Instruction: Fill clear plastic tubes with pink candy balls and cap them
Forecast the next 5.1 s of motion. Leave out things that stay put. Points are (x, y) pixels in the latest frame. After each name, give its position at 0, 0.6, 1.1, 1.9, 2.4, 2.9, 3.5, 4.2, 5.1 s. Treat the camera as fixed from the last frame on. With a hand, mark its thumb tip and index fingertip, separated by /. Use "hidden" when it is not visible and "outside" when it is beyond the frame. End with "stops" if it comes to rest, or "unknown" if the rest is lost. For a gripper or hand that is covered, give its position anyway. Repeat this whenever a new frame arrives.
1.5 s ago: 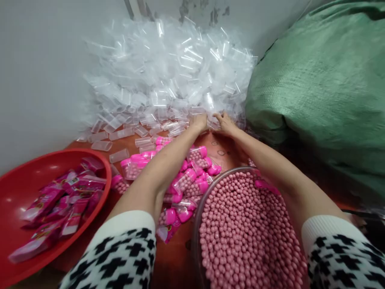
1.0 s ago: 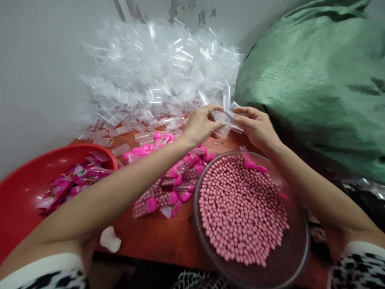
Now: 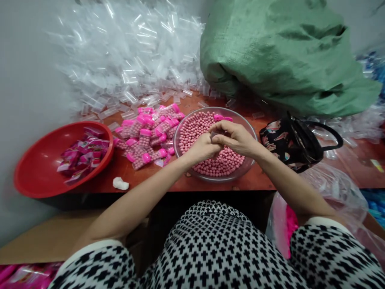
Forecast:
bunch of clear plastic tubes: (216, 137) (213, 138) (211, 153) (200, 128) (202, 131) (205, 135) (208, 137) (211, 141) (220, 136)
left hand: (223, 147)/(221, 145) (222, 152)/(214, 153) (220, 157)/(218, 157) (216, 131)/(200, 124) unknown
right hand: (210, 137)/(212, 134) (202, 141)/(210, 134) (217, 184)/(218, 162) (208, 139)/(206, 134) (224, 141)/(223, 136) (217, 145)/(209, 125) (218, 151)/(211, 134) (218, 140)/(222, 144) (220, 145)/(210, 129)

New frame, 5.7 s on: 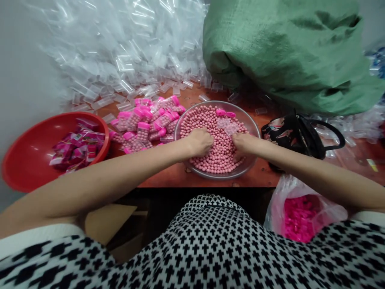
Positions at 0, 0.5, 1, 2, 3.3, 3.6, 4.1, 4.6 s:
bunch of clear plastic tubes: (209, 143) (223, 133) (221, 136) (214, 135) (219, 144) (219, 142) (219, 139) (211, 137)
right hand: (236, 161)/(231, 145) (227, 144)/(218, 126) (222, 147)/(220, 131) (214, 145)/(220, 139) (218, 154)/(223, 146) (219, 151)/(220, 139) (225, 144)/(223, 137) (220, 112)/(220, 113)

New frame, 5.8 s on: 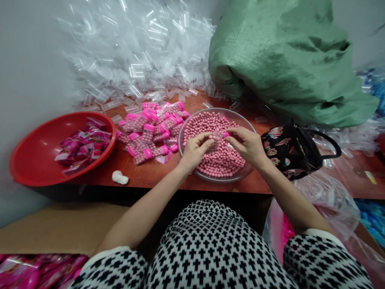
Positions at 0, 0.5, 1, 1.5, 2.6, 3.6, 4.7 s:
bunch of clear plastic tubes: (215, 139) (215, 145) (216, 152) (211, 147) (169, 117) (156, 119) (156, 119)
pink plastic cap: (226, 135) (218, 141) (220, 149) (214, 138) (172, 109) (162, 113) (162, 113)
clear tube of pink candy: hidden hidden hidden (215, 128) (215, 128) (221, 146) (222, 148)
left hand: (218, 140)/(217, 136) (216, 145)/(219, 142) (216, 153)/(223, 149) (215, 142)/(216, 136) (170, 114)/(169, 112) (221, 150)/(224, 146) (220, 152)/(222, 146)
right hand: (225, 139)/(222, 134) (220, 146)/(217, 142) (222, 154)/(219, 153) (229, 154)/(225, 134) (230, 135)/(230, 132) (223, 154)/(225, 140) (223, 156)/(226, 153)

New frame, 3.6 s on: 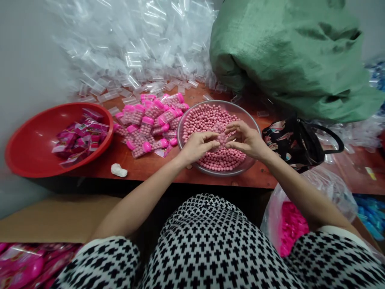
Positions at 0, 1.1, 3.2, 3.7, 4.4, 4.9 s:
black patterned handbag: (292, 145) (292, 145) (321, 155) (361, 170) (345, 171) (345, 171)
clear tube of pink candy: (221, 139) (223, 142) (214, 135) (216, 135) (217, 135) (219, 136)
pink plastic cap: hidden hidden (261, 138) (261, 138) (262, 144) (262, 148)
left hand: (221, 143)/(224, 140) (220, 146)/(222, 140) (216, 138)/(212, 131) stops
right hand: (223, 148)/(226, 134) (223, 150)/(226, 148) outside outside (255, 137)/(247, 135) (260, 155)/(263, 146)

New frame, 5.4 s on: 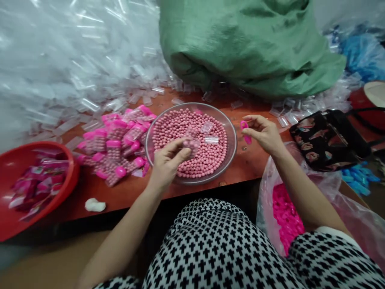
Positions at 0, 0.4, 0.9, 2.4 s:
clear tube of pink candy: (190, 146) (183, 149) stops
pink plastic cap: (245, 131) (192, 148) (183, 146) (180, 145)
left hand: (192, 148)/(190, 139) (186, 150)/(189, 142) (184, 151)/(189, 143) (178, 151)/(185, 142)
right hand: (240, 131)/(240, 121) (192, 148)/(187, 137) (191, 148)/(183, 141) (190, 159)/(187, 131)

